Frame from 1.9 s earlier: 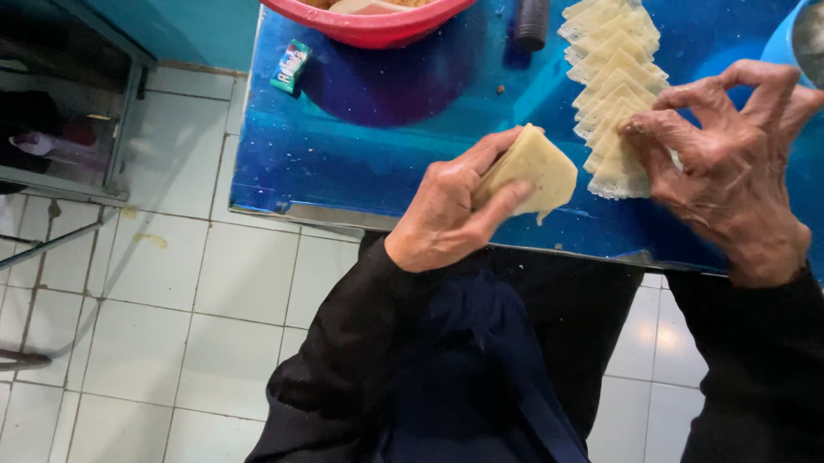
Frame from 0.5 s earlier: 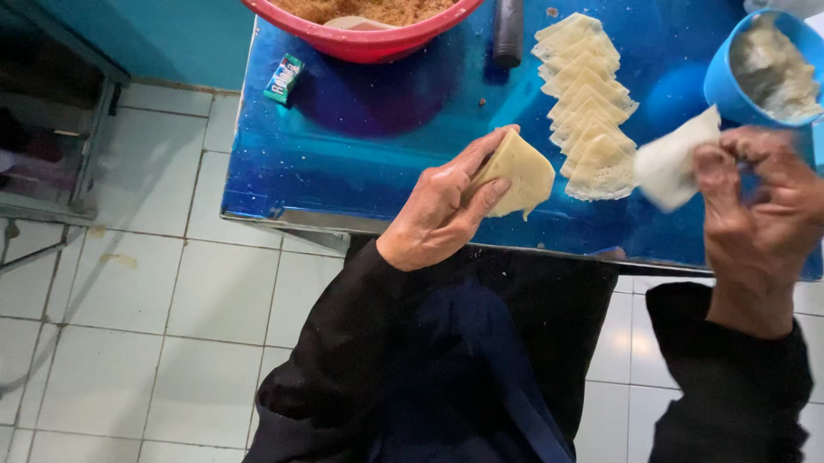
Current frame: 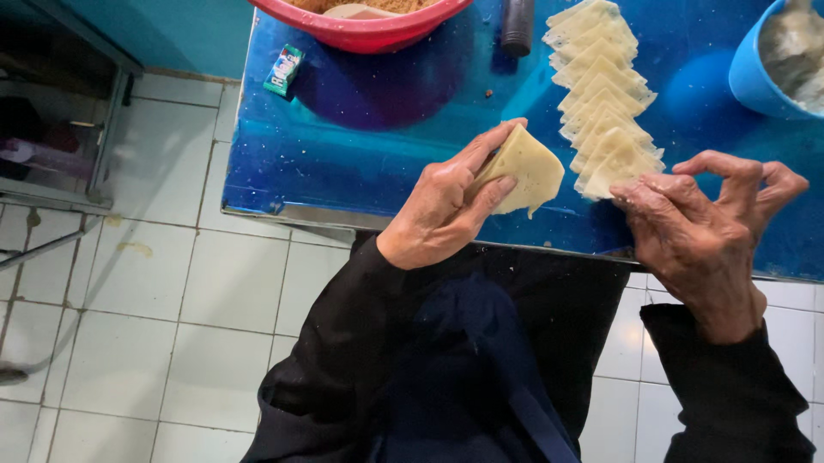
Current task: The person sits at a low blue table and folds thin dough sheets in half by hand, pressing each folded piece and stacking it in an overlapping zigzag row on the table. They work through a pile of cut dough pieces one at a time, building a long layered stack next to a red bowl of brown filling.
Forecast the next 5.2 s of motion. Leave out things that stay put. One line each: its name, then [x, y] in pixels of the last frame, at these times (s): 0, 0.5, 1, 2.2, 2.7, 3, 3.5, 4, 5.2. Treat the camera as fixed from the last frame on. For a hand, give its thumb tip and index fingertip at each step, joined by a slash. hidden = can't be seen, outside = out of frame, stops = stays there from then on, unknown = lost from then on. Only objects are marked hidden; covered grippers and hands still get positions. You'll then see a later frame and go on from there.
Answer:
stack of dough sheets: [527, 171] [523, 166] [515, 157] [528, 175] [526, 181] [526, 183] [527, 182] [526, 175] [522, 162]
thin dough sheet: hidden hidden [512, 176] [642, 183] [629, 182] [615, 203] [612, 202] [616, 199] hidden
left hand: [511, 182]/[517, 121] [503, 207]/[515, 105] [506, 199]/[511, 90] [513, 177]/[516, 94] [514, 176]/[517, 101] [509, 182]/[507, 101] [511, 182]/[509, 99] [499, 201]/[504, 100] [514, 196]/[513, 100]
right hand: [631, 200]/[626, 189] [606, 216]/[622, 199] [522, 188]/[526, 178] [669, 171]/[654, 171] [660, 188]/[658, 177] [630, 216]/[627, 207] [608, 226]/[632, 211] [661, 207]/[667, 199] [534, 198]/[539, 187]

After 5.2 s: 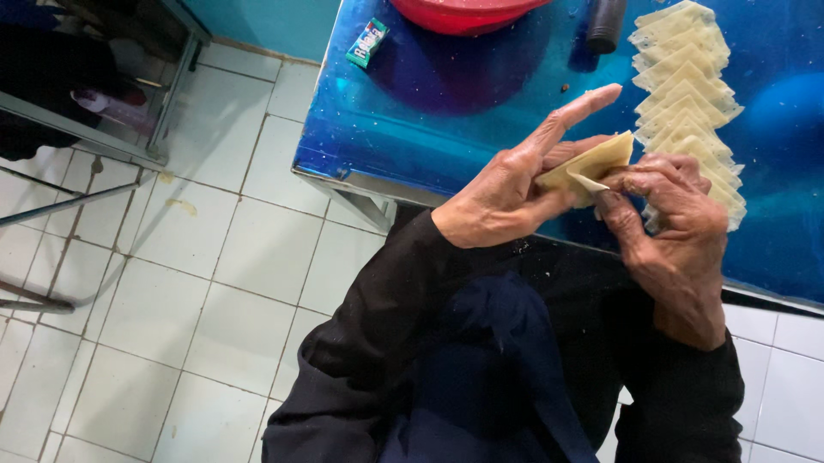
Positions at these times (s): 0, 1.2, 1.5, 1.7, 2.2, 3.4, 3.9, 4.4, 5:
stack of dough sheets: [591, 162] [588, 178] [589, 180] [587, 179] [588, 179] [586, 175] [595, 151] [597, 147] [589, 164]
thin dough sheet: [588, 186] [707, 203] [695, 214] [692, 224] [681, 231] hidden hidden hidden hidden
thin dough sheet: hidden hidden hidden hidden hidden hidden hidden [576, 169] [639, 190]
left hand: [576, 196]/[594, 97] [562, 188]/[593, 100] [561, 191]/[595, 105] [558, 191]/[584, 109] [558, 193]/[589, 103] [545, 204]/[579, 96] [566, 186]/[594, 93] [580, 193]/[597, 92] [572, 180]/[595, 96]
right hand: [595, 201]/[603, 191] [739, 225]/[746, 222] [702, 247]/[698, 235] [697, 252]/[697, 242] [696, 246]/[719, 231] [697, 220]/[694, 202] [576, 194]/[597, 188] [592, 187]/[603, 179] [663, 193]/[664, 183]

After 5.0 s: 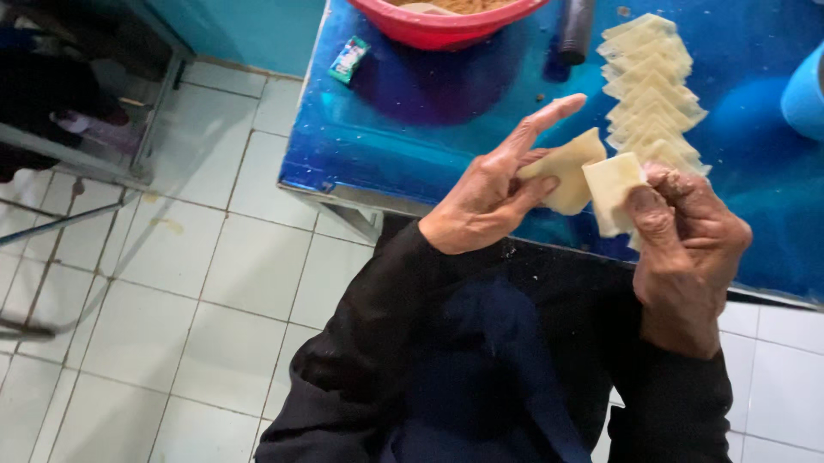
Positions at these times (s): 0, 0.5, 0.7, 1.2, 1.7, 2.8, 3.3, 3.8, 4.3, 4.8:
stack of dough sheets: [566, 170] [575, 177] [574, 179] [615, 340] [610, 358] [587, 361] [583, 357] [557, 320] [427, 152] [426, 140]
thin dough sheet: [614, 193] [708, 240] [716, 271] [707, 323] [637, 344] [616, 339] [607, 336] [630, 303] [590, 163] [681, 199]
left hand: [551, 185]/[568, 105] [548, 188]/[570, 104] [546, 189]/[564, 107] [575, 335]/[613, 325] [587, 359]/[611, 346] [568, 340]/[596, 343] [562, 339]/[591, 337] [533, 318]/[558, 285] [412, 157]/[424, 106] [401, 142]/[404, 73]
right hand: [637, 195]/[637, 185] [759, 249]/[731, 197] [750, 283]/[737, 241] [681, 336]/[705, 337] [627, 357]/[649, 350] [587, 362]/[607, 349] [591, 364]/[601, 352] [673, 292]/[666, 290] [603, 157]/[611, 160] [694, 222]/[709, 219]

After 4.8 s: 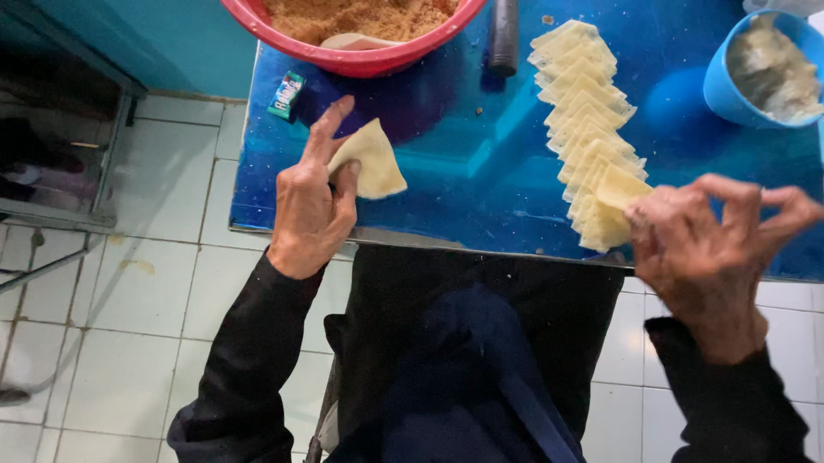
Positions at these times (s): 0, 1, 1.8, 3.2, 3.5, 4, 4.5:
stack of dough sheets: [372, 162] [386, 161] [391, 161] [381, 159] stops
thin dough sheet: [621, 193] [621, 223] [622, 232] stops
small blue bowl of paste: [769, 69] [769, 69] [769, 69] [728, 86] [740, 104] [763, 163] [769, 156]
left hand: [350, 166]/[341, 99] [358, 155]/[342, 89] [420, 196]/[395, 128] [642, 133]/[676, 77] [667, 153]/[686, 62] [708, 177]/[703, 118] [720, 178]/[711, 111]
right hand: [639, 211]/[651, 207] [599, 261]/[617, 250] [679, 212]/[696, 203] [793, 90]/[774, 92] [807, 108]/[787, 118] outside [747, 200]/[716, 181]

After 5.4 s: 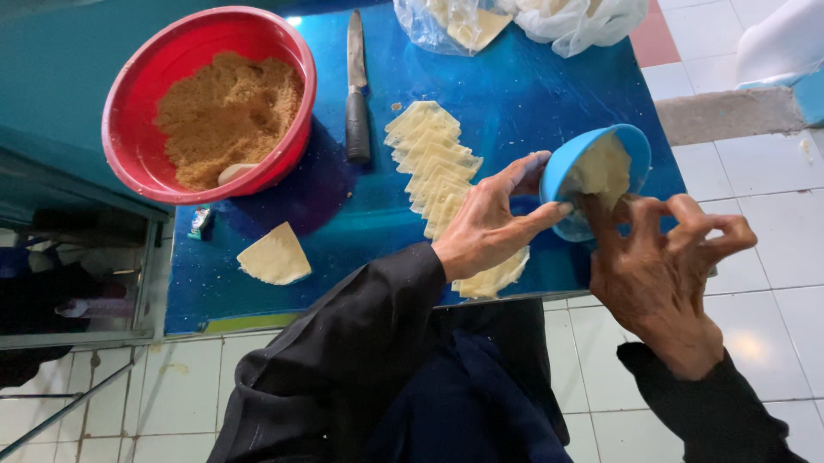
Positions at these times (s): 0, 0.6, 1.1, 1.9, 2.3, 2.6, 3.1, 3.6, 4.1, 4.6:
small blue bowl of paste: [595, 180] [600, 182] [604, 183] [591, 146] stops
left hand: [566, 212]/[547, 153] [571, 213]/[550, 161] [570, 206]/[544, 157] [549, 183]/[530, 124] [472, 296]/[473, 273] [473, 303]/[474, 292] [474, 306]/[475, 296] [474, 304]/[477, 287] [471, 269]/[466, 250] [473, 270]/[469, 247]
right hand: [619, 232]/[583, 199] [625, 251]/[618, 239] [609, 262]/[607, 237] [581, 274]/[582, 248] [506, 265]/[503, 242] [516, 261]/[528, 223] [505, 234]/[508, 168] [494, 208]/[496, 143] [490, 205]/[498, 137] [496, 166]/[500, 107]

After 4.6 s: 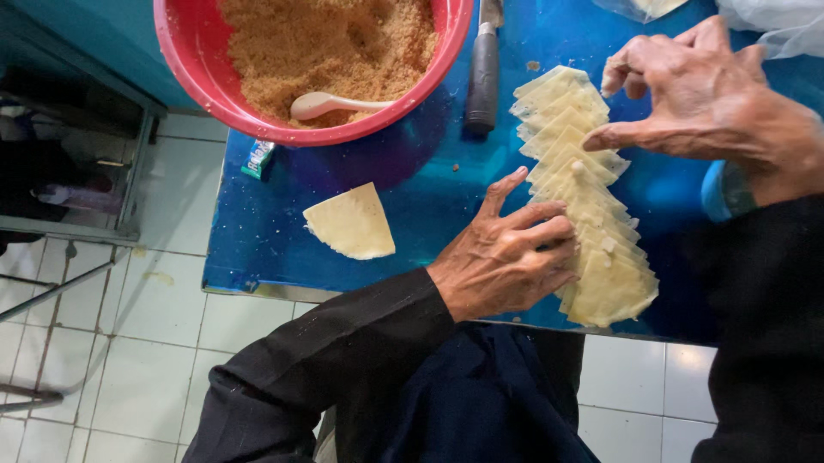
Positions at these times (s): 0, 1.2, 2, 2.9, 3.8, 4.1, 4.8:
left hand: [567, 280]/[571, 254] [564, 277]/[569, 262] [571, 212]/[557, 122] [575, 218]/[557, 129] stops
right hand: [598, 157]/[622, 88] [580, 131]/[607, 33] [581, 119]/[608, 29] [575, 82]/[583, 62] [589, 89]/[594, 66] [593, 84]/[592, 64] [595, 95]/[599, 66]

